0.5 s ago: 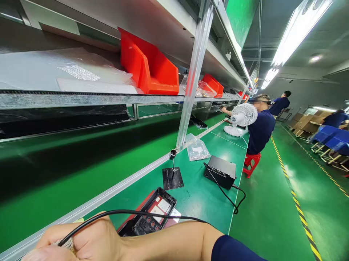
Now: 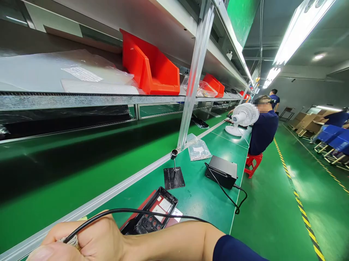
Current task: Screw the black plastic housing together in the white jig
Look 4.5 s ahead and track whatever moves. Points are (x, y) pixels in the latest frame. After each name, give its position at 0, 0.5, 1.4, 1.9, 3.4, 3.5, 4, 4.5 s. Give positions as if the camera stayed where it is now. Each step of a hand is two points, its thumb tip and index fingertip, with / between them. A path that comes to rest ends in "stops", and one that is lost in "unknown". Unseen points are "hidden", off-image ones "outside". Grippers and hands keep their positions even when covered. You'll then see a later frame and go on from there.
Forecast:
corded soldering iron with yellow handle: hidden (73, 253) outside outside stops

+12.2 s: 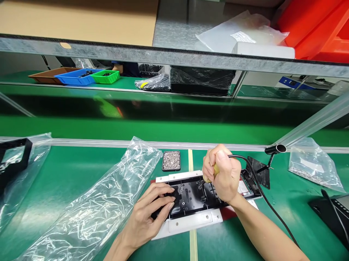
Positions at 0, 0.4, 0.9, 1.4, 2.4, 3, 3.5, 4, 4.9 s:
right hand: (218, 149)/(214, 167) (217, 152)/(210, 168) (216, 149)/(214, 168) (218, 148)/(216, 168) (219, 148)/(218, 171) stops

